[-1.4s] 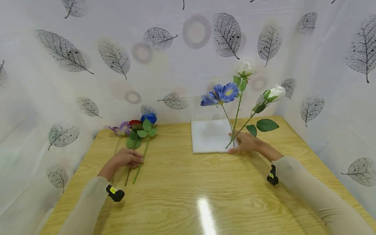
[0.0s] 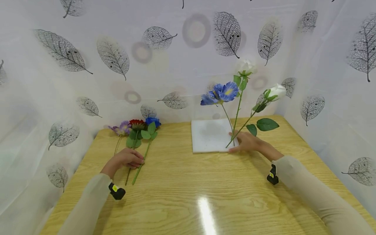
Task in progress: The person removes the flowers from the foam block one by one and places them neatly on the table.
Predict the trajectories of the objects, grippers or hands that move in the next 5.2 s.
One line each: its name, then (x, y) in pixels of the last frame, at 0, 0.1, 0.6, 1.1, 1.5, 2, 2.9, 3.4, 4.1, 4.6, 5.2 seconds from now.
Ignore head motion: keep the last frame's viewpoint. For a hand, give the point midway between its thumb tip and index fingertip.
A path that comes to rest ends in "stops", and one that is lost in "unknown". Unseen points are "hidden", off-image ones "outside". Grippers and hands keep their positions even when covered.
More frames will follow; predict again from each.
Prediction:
white rosebud with large dark leaves: (251, 115) (251, 115) (251, 115) (251, 115) (251, 115) (251, 115) (251, 115) (252, 116) (251, 115) (247, 113) (242, 104)
left hand: (143, 161) (143, 161) (144, 162) (144, 157) (157, 149) (193, 139) (233, 135) (235, 139) (233, 140) (234, 138) (232, 132)

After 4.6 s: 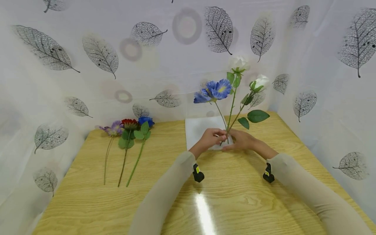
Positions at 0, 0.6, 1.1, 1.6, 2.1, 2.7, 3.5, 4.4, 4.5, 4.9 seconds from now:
white rosebud with large dark leaves: (240, 111) (235, 102) (228, 102) (208, 102) (188, 105) (166, 112) (159, 128) (151, 139) stops
left hand: (227, 136) (225, 130) (218, 130) (202, 131) (182, 136) (160, 143) (149, 156) (143, 163) stops

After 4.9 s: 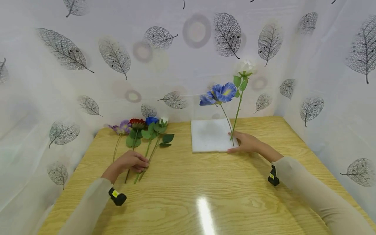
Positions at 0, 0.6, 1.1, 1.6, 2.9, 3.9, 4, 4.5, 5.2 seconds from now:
left hand: (148, 164) (150, 164) (149, 164) (150, 164) (154, 152) (203, 129) (206, 127) (220, 123) (229, 124)

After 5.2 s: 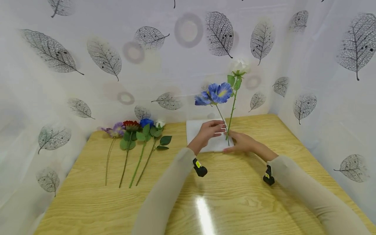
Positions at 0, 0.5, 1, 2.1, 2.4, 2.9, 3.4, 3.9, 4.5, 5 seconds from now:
blue flower with yellow centre: (217, 107) (218, 108) (217, 109) (210, 107) (208, 107) (201, 109) (187, 112) (172, 121) (169, 133) (164, 136)
left hand: (224, 124) (227, 127) (227, 128) (219, 122) (215, 122) (206, 124) (189, 130) (172, 139) (168, 149) (165, 151)

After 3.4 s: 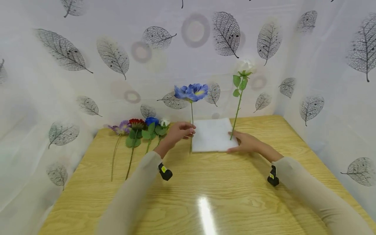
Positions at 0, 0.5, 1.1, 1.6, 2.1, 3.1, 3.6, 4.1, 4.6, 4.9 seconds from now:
blue flower with yellow centre: (192, 112) (177, 120) (173, 132) (169, 135) (165, 135) (167, 137) (168, 137) (170, 138) (163, 138) (164, 138)
left hand: (194, 129) (177, 137) (173, 147) (169, 149) (165, 149) (165, 150) (165, 151) (163, 152) stops

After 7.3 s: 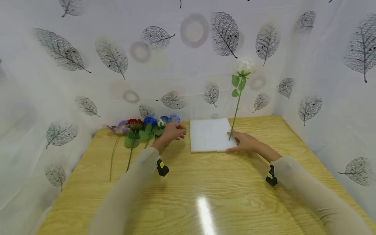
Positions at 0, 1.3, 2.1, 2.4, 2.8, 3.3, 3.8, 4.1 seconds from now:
left hand: (186, 131) (230, 120) (235, 119) (234, 120) (235, 123) stops

